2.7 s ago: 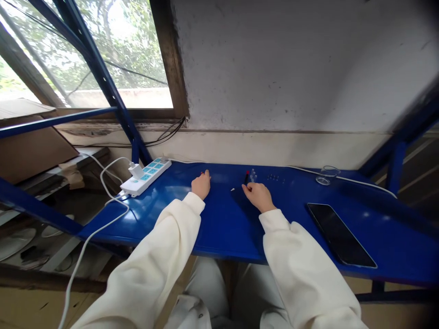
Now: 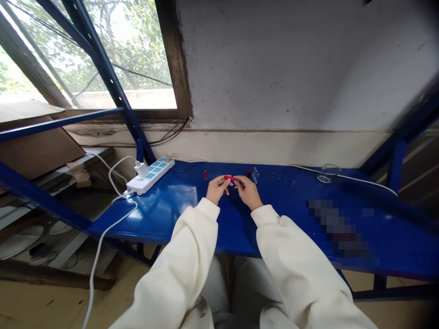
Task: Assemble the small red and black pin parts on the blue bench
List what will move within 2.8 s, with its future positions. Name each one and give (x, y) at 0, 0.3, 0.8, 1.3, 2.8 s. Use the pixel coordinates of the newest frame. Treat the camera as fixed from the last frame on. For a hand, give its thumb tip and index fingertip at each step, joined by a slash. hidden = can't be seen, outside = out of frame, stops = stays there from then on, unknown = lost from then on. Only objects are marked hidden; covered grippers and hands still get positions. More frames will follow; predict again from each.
small red cylindrical pin part: (228, 178) (225, 177) (227, 179) (247, 180) (248, 182)
left hand: (231, 179)/(231, 178) (228, 177)/(227, 177) (232, 181)/(229, 181) (250, 183)/(247, 182) (214, 175)/(193, 169)
right hand: (237, 182)/(232, 178) (236, 183)/(232, 179) (249, 191)/(248, 191) (255, 186)/(257, 188) (247, 189)/(251, 200)

